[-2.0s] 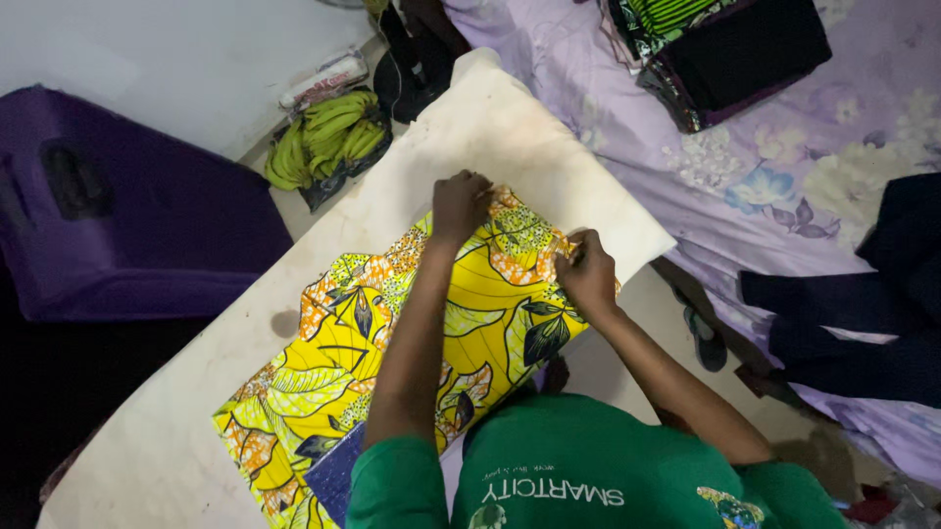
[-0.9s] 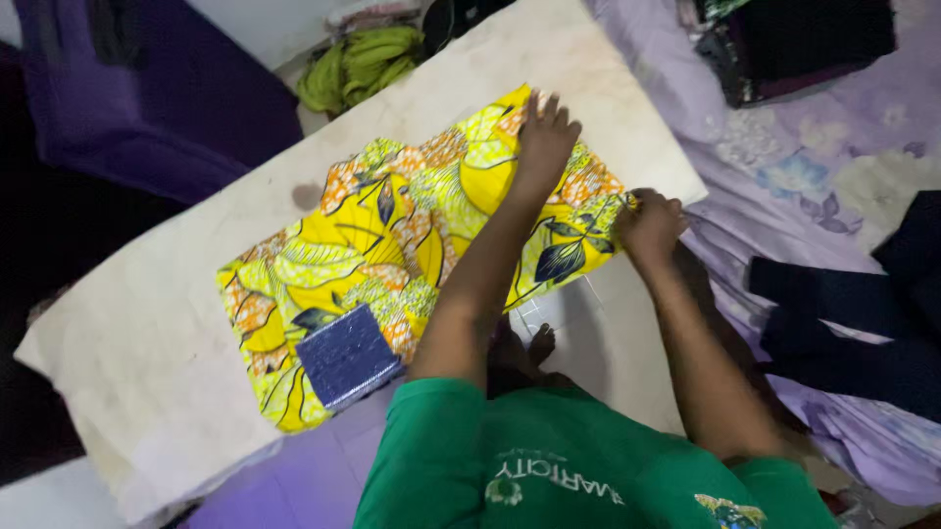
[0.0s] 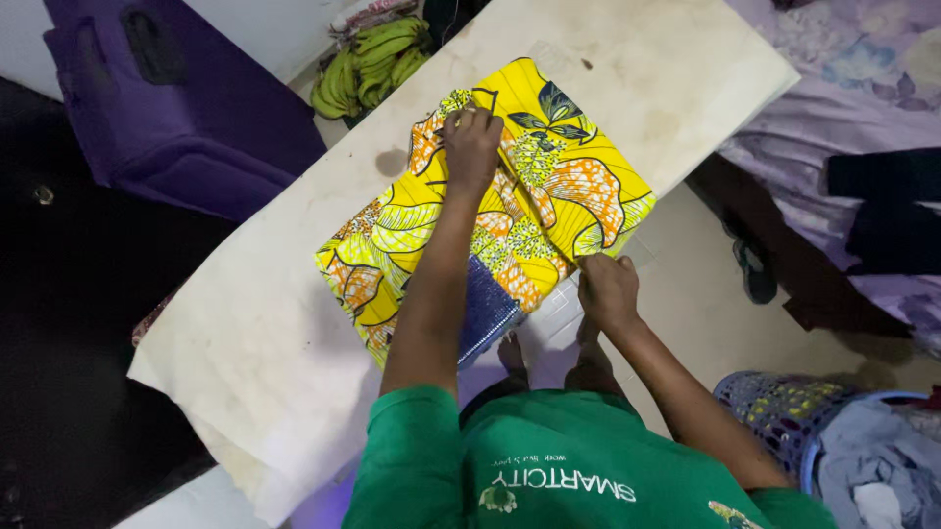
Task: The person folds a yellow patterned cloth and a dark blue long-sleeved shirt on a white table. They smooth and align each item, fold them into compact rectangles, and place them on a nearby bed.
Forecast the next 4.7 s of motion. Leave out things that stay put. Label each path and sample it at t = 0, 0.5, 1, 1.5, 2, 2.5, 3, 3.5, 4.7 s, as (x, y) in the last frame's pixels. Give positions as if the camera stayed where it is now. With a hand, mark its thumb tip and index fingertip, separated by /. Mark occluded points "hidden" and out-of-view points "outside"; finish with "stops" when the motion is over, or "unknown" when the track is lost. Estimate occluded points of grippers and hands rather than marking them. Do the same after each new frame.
yellow patterned cloth: (485, 217) (482, 231) (490, 222) (486, 228) (487, 228) (497, 223) (488, 225) (504, 216) (541, 177)
left hand: (494, 134)/(496, 130) (468, 165)/(471, 159) (473, 158)/(475, 140) (569, 152)/(534, 122) (553, 157)/(521, 130) (419, 214)/(401, 199) (366, 255)/(355, 249) (423, 185)/(411, 180) (512, 71)/(500, 76)
right hand: (586, 273)/(581, 267) (572, 304)/(569, 298) (581, 291)/(585, 286) (572, 198)/(585, 153) (570, 180)/(571, 144) (519, 304)/(528, 264) (428, 381)/(427, 359) (544, 292)/(536, 274) (614, 184)/(630, 186)

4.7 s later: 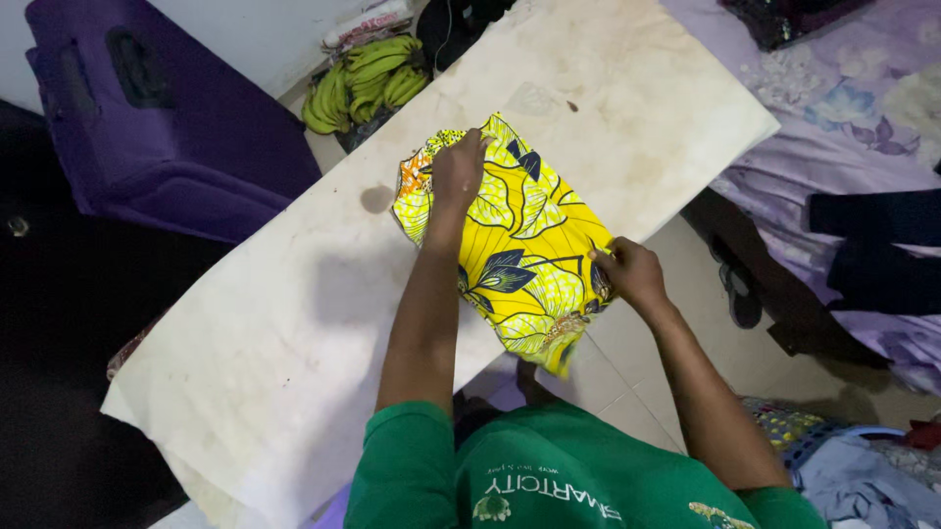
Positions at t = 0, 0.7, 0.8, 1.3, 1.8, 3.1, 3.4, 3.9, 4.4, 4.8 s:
yellow patterned cloth: (518, 242) (512, 236) (517, 238) (515, 249) (515, 250) (521, 231) (522, 234) (515, 243) (506, 276) (505, 254)
left hand: (488, 138)/(477, 141) (439, 165)/(429, 179) (437, 171)/(423, 177) (522, 271)/(480, 245) (523, 279)/(480, 254) (522, 312)/(504, 323) (514, 302)/(504, 309) (392, 194)/(384, 191) (496, 283)/(455, 259) (539, 280)/(500, 258)
right hand: (591, 251)/(608, 251) (495, 257)/(495, 214) (498, 257)/(500, 213) (507, 233)/(499, 195) (526, 244)/(527, 200) (592, 245)/(614, 220) (593, 227)/(594, 219) (500, 97)/(518, 95) (504, 279)/(495, 236) (557, 261)/(574, 233)

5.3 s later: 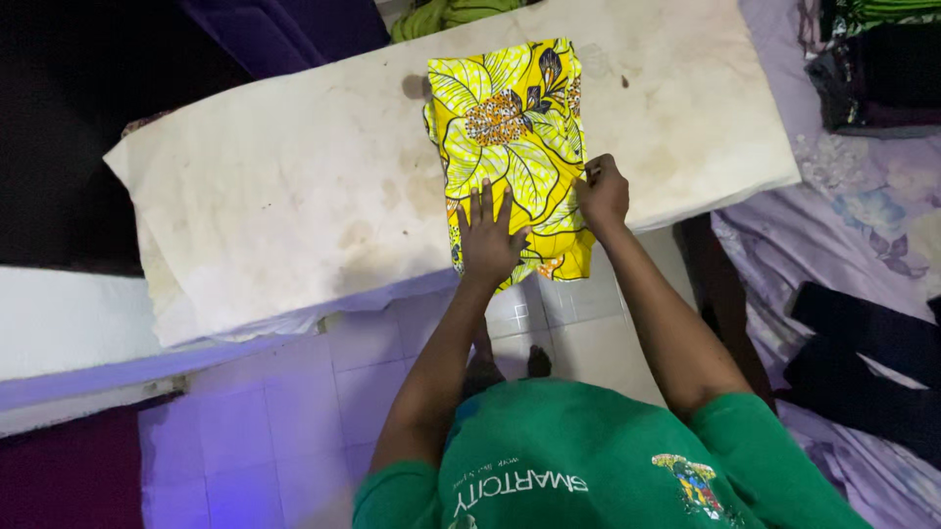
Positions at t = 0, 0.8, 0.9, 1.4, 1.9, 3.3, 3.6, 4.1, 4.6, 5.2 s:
yellow patterned cloth: (509, 162) (522, 157) (529, 161) (526, 168) (523, 168) (522, 158) (525, 164) (514, 150) (515, 176) (498, 150)
left hand: (529, 226)/(506, 186) (461, 204)/(465, 191) (460, 209)/(461, 184) (470, 235)/(488, 210) (475, 222)/(478, 216) (506, 261)/(508, 241) (469, 209)/(494, 222) (480, 215)/(475, 211) (451, 168)/(493, 189) (460, 163)/(428, 152)
right hand: (576, 179)/(593, 169) (586, 196)/(593, 195) (593, 188)/(588, 186) (612, 211)/(588, 183) (608, 220)/(595, 204) (562, 250)/(562, 239) (578, 243)/(578, 233) (544, 197)/(548, 150) (573, 212)/(556, 191) (526, 106)/(530, 79)

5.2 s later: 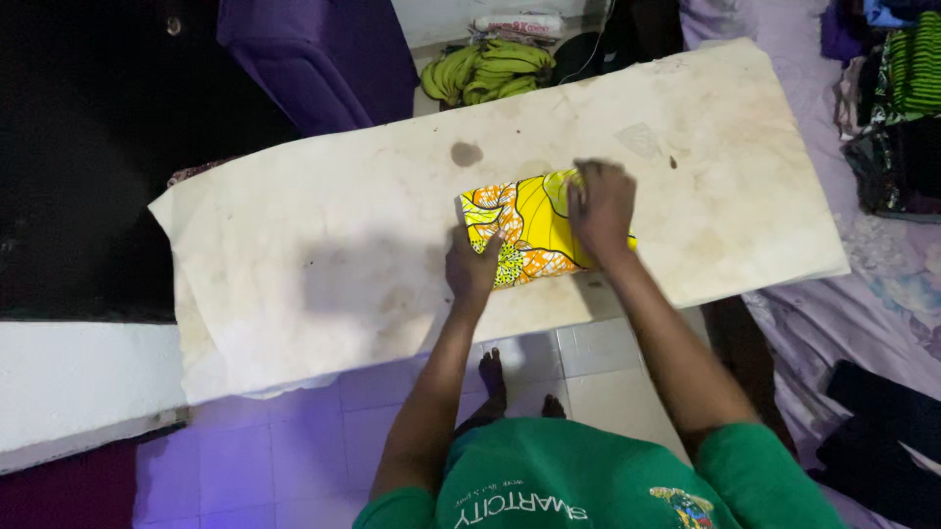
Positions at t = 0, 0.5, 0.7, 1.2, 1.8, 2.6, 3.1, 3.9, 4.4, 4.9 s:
yellow patterned cloth: (538, 228) (545, 227) (546, 228) (544, 237) (564, 237) (783, 280) outside outside outside outside
left hand: (499, 236)/(468, 222) (541, 235)/(524, 199) (544, 238)/(524, 199) (479, 203)/(464, 187) (526, 235)/(489, 209) (705, 260)/(699, 240) (881, 273)/(868, 262) (912, 183)/(895, 168) outside outside
right hand: (569, 190)/(576, 165) (548, 226)/(561, 188) (548, 229)/(565, 191) (598, 184)/(607, 193) (584, 221)/(620, 198) (817, 278)/(827, 273) outside outside outside outside

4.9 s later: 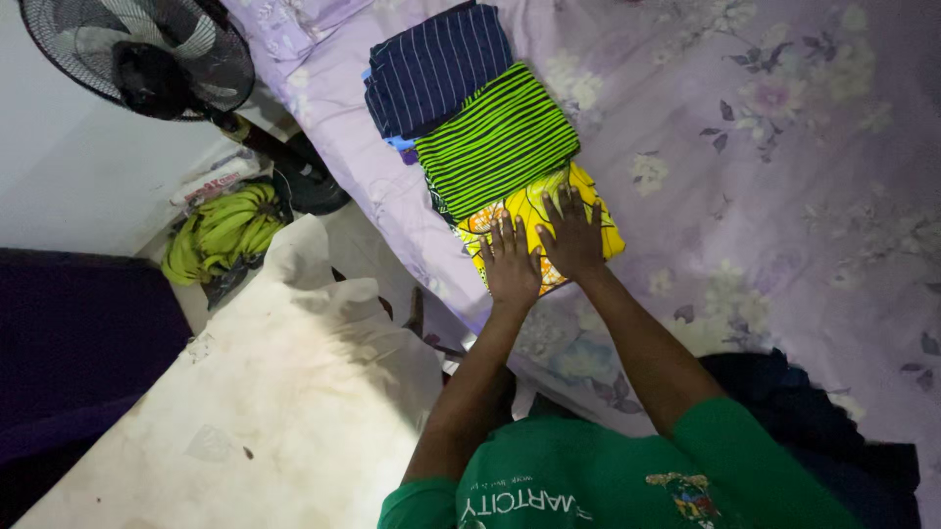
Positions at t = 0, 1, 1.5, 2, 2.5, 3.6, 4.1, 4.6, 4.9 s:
yellow patterned cloth: (538, 231) (519, 133) stops
dark blue long-sleeved shirt: (816, 441) (816, 441) (766, 443) (802, 488) (709, 515) outside outside outside outside
left hand: (538, 248)/(515, 219) (674, 385)/(696, 360) (706, 460)/(710, 423) (773, 481)/(797, 471) (683, 497)/(680, 467) outside outside outside (166, 503)/(128, 481)
right hand: (539, 230)/(547, 195) (682, 382)/(707, 353) (759, 480)/(830, 510) (784, 473)/(829, 466) outside outside/(454, 528) outside (144, 497)/(95, 454) (231, 463)/(235, 438)

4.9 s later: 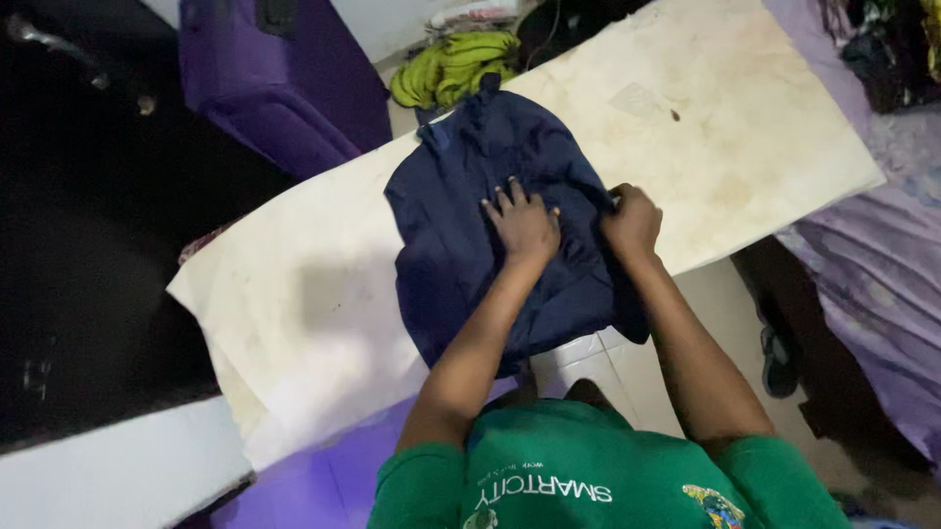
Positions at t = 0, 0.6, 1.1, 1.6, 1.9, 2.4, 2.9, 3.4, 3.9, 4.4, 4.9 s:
dark blue long-sleeved shirt: (500, 242) (506, 227) (533, 214) (548, 189) (523, 186) (521, 187) (515, 197) (524, 204) (552, 208) (563, 206) (584, 201)
left hand: (557, 211)/(532, 182) (599, 124)/(596, 81) (685, 151)/(685, 111) (752, 40)/(747, 43) (687, 84)/(680, 59) (724, 107)/(726, 89) (695, 104)/(693, 91) (635, 58)/(627, 54) (660, 81)/(650, 78) (660, 62)/(651, 63) (591, 129)/(583, 105)
right hand: (604, 208)/(619, 187) (724, 132)/(730, 109) (732, 179)/(741, 146) (809, 91)/(832, 58) (767, 139)/(765, 120) (791, 79)/(802, 68) (722, 104)/(741, 68) (764, 92)/(772, 80) (711, 136)/(715, 143) (686, 159)/(705, 139) (668, 163)/(675, 136)

